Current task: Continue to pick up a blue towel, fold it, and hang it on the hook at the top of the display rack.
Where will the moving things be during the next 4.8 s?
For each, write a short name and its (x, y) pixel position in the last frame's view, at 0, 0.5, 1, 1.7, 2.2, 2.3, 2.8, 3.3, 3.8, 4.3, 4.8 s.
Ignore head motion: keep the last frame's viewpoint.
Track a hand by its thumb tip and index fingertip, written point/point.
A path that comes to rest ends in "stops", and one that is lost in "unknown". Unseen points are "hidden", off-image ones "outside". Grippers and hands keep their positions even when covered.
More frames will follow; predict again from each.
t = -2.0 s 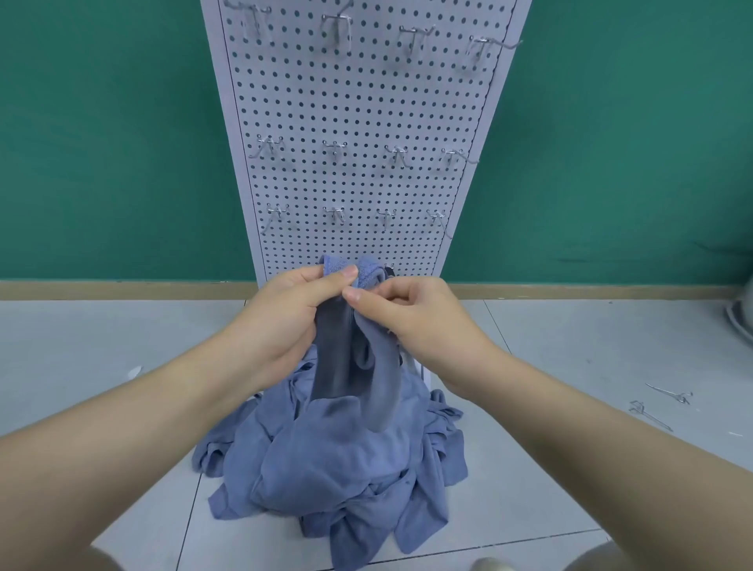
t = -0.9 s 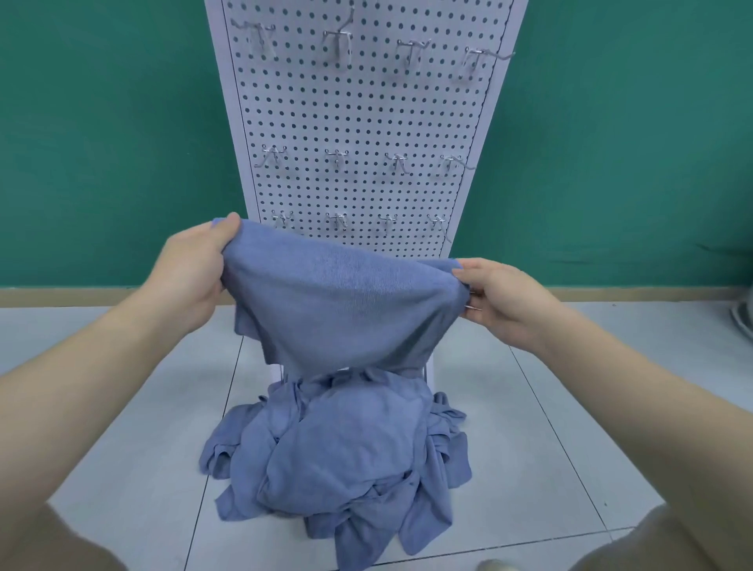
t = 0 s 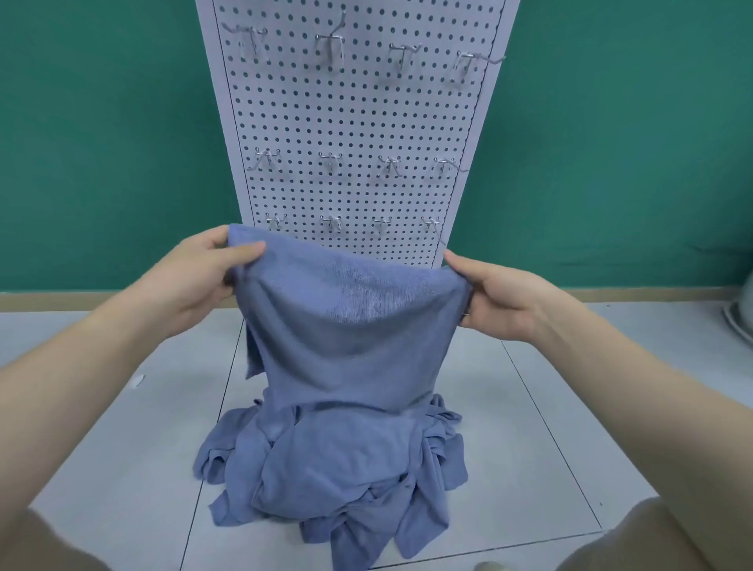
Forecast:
blue towel: (349, 324) (358, 309) (354, 291) (359, 290) (359, 269) (362, 273) (356, 328) (364, 346) (364, 350) (356, 347) (366, 326)
left hand: (260, 247)/(271, 243) (265, 246)/(265, 263) (247, 203)/(258, 214) (240, 196)/(245, 214) (234, 193)/(239, 192) (240, 199)/(243, 192) (261, 260)/(263, 266) (333, 265)/(328, 273) (365, 275)/(354, 280) (357, 275)/(369, 265) (370, 278)/(363, 244)
right hand: (438, 259)/(424, 270) (474, 238)/(476, 246) (478, 225)/(469, 233) (495, 215)/(478, 223) (493, 214)/(485, 211) (490, 221)/(488, 213) (463, 292)/(474, 301) (405, 276)/(407, 286) (374, 270)/(368, 289) (371, 263)/(356, 285) (387, 232)/(377, 266)

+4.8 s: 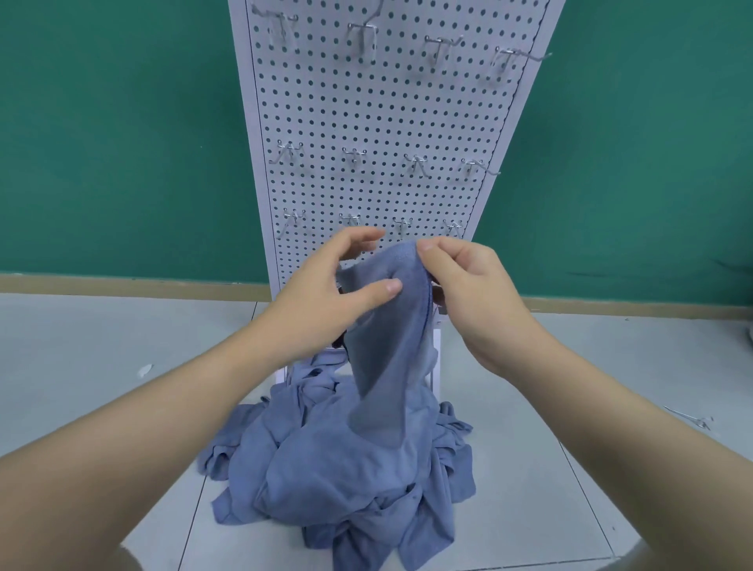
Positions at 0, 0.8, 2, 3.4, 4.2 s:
blue towel: (388, 336) (378, 345) (389, 327) (370, 344) (392, 339)
left hand: (396, 284)/(389, 248) (344, 313)/(319, 308) (375, 245)/(374, 249) (380, 273)/(357, 296) (395, 285)/(398, 265)
right hand: (417, 236)/(402, 271) (416, 275)/(405, 283) (400, 260)/(391, 266) (391, 276)/(420, 312) (384, 278)/(381, 285)

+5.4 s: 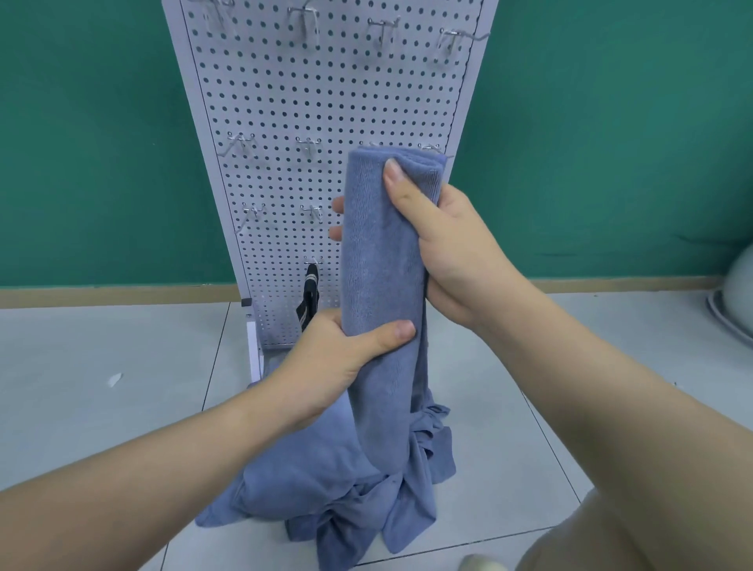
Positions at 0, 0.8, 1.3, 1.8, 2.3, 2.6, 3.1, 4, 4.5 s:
blue towel: (385, 300) (425, 268) (395, 275) (336, 291) (288, 282) (285, 279) (341, 220) hidden outside
left hand: (420, 329)/(406, 322) (412, 416)/(397, 401) (403, 316)/(398, 304) (346, 278)/(353, 278) (310, 251)/(331, 246) (306, 243)/(329, 241) (346, 228)/(348, 193) unknown
right hand: (387, 176)/(360, 191) (479, 124)/(440, 140) (430, 150)/(401, 169) (430, 221)/(430, 244) (337, 296)/(331, 199) (348, 268)/(329, 195) (358, 181)/(341, 149) unknown

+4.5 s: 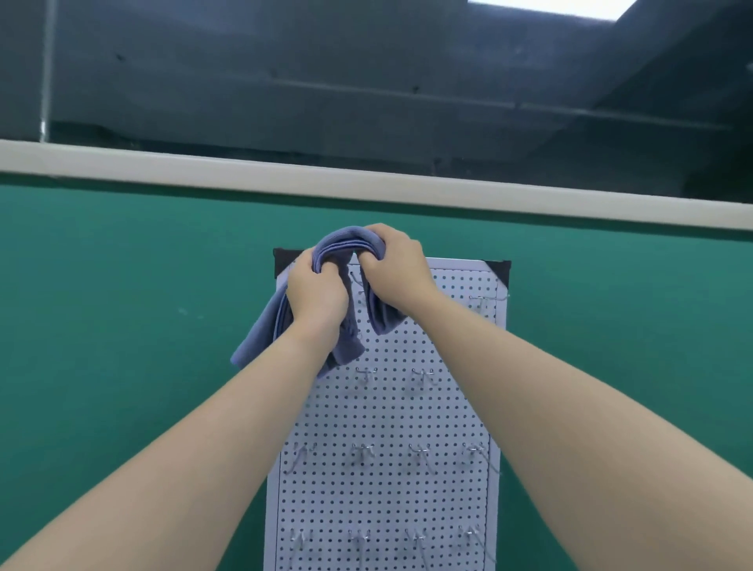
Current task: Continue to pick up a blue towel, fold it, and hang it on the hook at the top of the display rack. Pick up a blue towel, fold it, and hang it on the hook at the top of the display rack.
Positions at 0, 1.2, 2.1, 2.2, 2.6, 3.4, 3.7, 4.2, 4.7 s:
blue towel: (351, 259) (374, 314) (379, 326) stops
left hand: (322, 268)/(337, 259) (358, 361)/(375, 343) outside/(332, 522) outside outside outside outside outside outside
right hand: (366, 248)/(355, 237) (381, 344)/(391, 357) (387, 541)/(386, 498) outside/(384, 558) outside outside outside outside outside

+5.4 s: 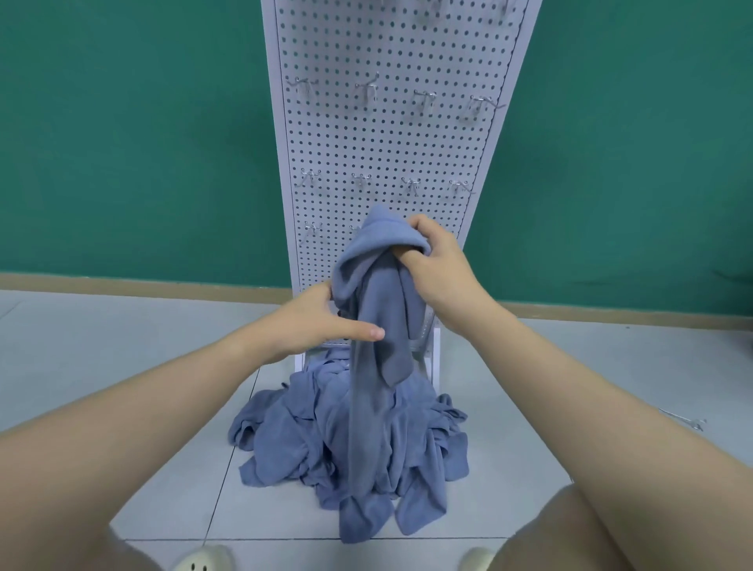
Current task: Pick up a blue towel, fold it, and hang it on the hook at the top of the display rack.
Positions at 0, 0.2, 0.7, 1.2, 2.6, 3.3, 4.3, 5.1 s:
blue towel: (379, 330) (386, 318) (375, 332) (327, 361) (342, 333) (357, 330) (369, 337) (348, 347)
left hand: (382, 333)/(378, 296) (397, 346)/(388, 317) (368, 332)/(366, 329) (342, 282)/(347, 282) (337, 275)/(338, 267) (310, 269)/(315, 270) (301, 292)/(310, 283) (285, 253)/(294, 266)
right hand: (402, 246)/(395, 245) (422, 226)/(415, 223) (456, 276)/(452, 279) (388, 315)/(398, 307) (401, 251)/(414, 289) (445, 249)/(432, 272) (453, 272)/(443, 262) (436, 306)/(451, 324)

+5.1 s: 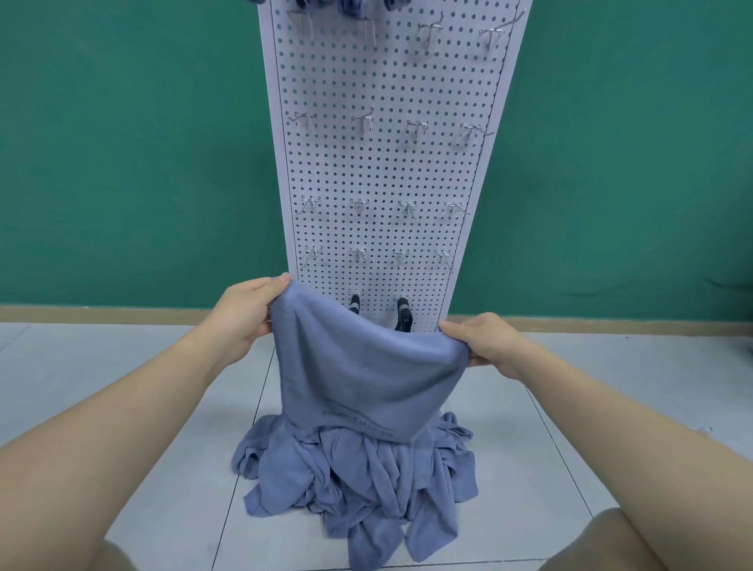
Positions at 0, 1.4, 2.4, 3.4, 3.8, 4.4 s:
blue towel: (362, 371) (374, 335) (375, 329) (361, 353) (375, 383) (371, 368)
left hand: (289, 278)/(299, 290) (285, 262)/(288, 273) (282, 259)/(291, 264) (279, 282)/(269, 287) (354, 289)/(341, 294) (368, 288)/(377, 292)
right hand: (438, 325)/(453, 342) (482, 261)/(466, 270) (480, 266)/(472, 261) (444, 297)/(454, 309) (402, 296)/(411, 312) (384, 289)/(377, 297)

